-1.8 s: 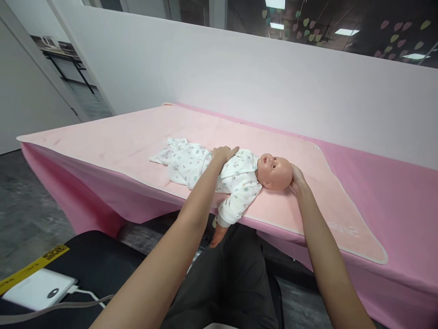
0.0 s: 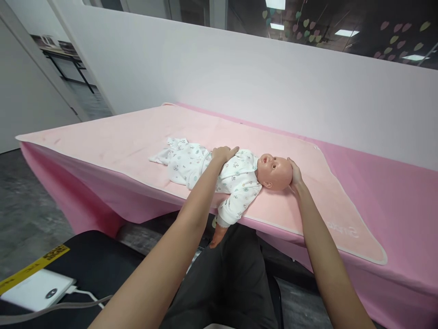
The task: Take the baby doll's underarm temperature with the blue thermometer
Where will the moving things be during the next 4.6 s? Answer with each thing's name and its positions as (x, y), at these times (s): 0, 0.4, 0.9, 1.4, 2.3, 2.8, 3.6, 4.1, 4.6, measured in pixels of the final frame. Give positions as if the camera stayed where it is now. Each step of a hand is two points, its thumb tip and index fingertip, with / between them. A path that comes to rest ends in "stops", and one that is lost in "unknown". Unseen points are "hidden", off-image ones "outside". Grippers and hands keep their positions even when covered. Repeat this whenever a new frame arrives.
right hand: (287, 157)/(276, 162) (294, 155)/(284, 158) (291, 155)/(284, 160) (300, 153)/(288, 157) (293, 154)/(283, 157) (296, 154)/(286, 157) (288, 156)/(282, 162) stops

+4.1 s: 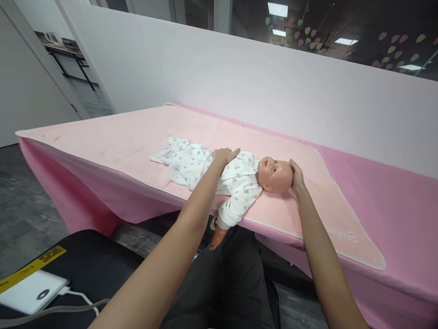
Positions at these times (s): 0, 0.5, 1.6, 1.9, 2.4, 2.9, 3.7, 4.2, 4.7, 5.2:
right hand: (290, 159)/(282, 163) (291, 159)/(283, 162) (288, 159)/(280, 165) (289, 159)/(283, 166) (289, 159)/(284, 166) (292, 158)/(283, 163) (286, 160)/(279, 165) (282, 164)/(278, 168) stops

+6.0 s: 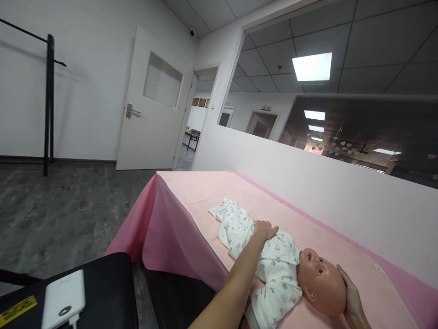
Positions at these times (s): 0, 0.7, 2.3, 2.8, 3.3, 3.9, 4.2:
left hand: (277, 228)/(269, 231) (277, 227)/(270, 231) (301, 239)/(302, 229) (344, 285)/(346, 274) (358, 290)/(348, 276) (354, 289)/(354, 273) (348, 286)/(349, 272)
right hand: (333, 264)/(322, 263) (333, 264)/(323, 264) (336, 260)/(327, 264) (338, 260)/(330, 265) (339, 259)/(331, 266) (339, 260)/(329, 263) (339, 260)/(329, 263)

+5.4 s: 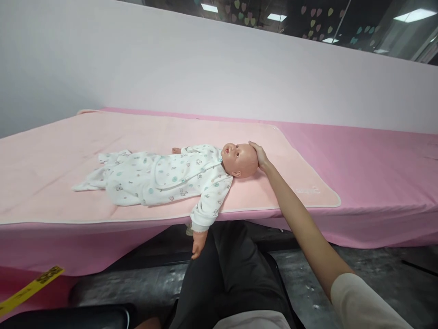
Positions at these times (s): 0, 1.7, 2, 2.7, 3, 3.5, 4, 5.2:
blue-ended thermometer: hidden hidden hidden hidden hidden (191, 137) (176, 136) (252, 192)
right hand: (247, 141)/(245, 148) (249, 143)/(245, 149) (248, 143)/(244, 149) (206, 159)/(206, 164) (192, 148)/(198, 157) (217, 140)/(215, 139) (206, 142)/(203, 137) (211, 166)/(209, 164)

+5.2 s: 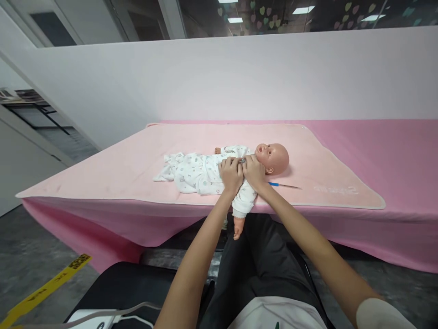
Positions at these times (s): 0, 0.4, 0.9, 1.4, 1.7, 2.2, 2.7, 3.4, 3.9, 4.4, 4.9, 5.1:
left hand: (240, 163)/(244, 161) (238, 156)/(241, 158) (245, 160)/(246, 161) (244, 163)/(247, 164) (241, 160)/(244, 165) (241, 160)/(243, 166) (240, 166)/(239, 157) (216, 170)/(222, 164) (224, 171)/(231, 163) (227, 170)/(231, 166) (233, 169)/(232, 167) (231, 168)/(232, 167)
right hand: (246, 163)/(243, 161) (249, 166)/(241, 161) (246, 163)/(243, 160) (246, 163)/(242, 161) (245, 163)/(243, 162) (248, 164)/(245, 164) (246, 163)/(245, 162) (230, 166)/(227, 165) (232, 168)/(229, 169) (235, 166)/(231, 167) stops

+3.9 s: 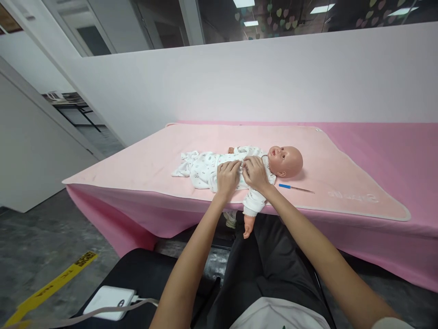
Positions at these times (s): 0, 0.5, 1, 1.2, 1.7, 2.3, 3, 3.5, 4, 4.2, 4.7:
left hand: (236, 170)/(243, 163) (239, 169)/(243, 165) (245, 169)/(244, 167) (243, 168)/(243, 167) (242, 168)/(243, 168) (241, 169)/(240, 172) (235, 169)/(236, 165) (223, 169)/(227, 167) (222, 166)/(229, 164) (224, 166)/(232, 166) (232, 169)/(234, 168)

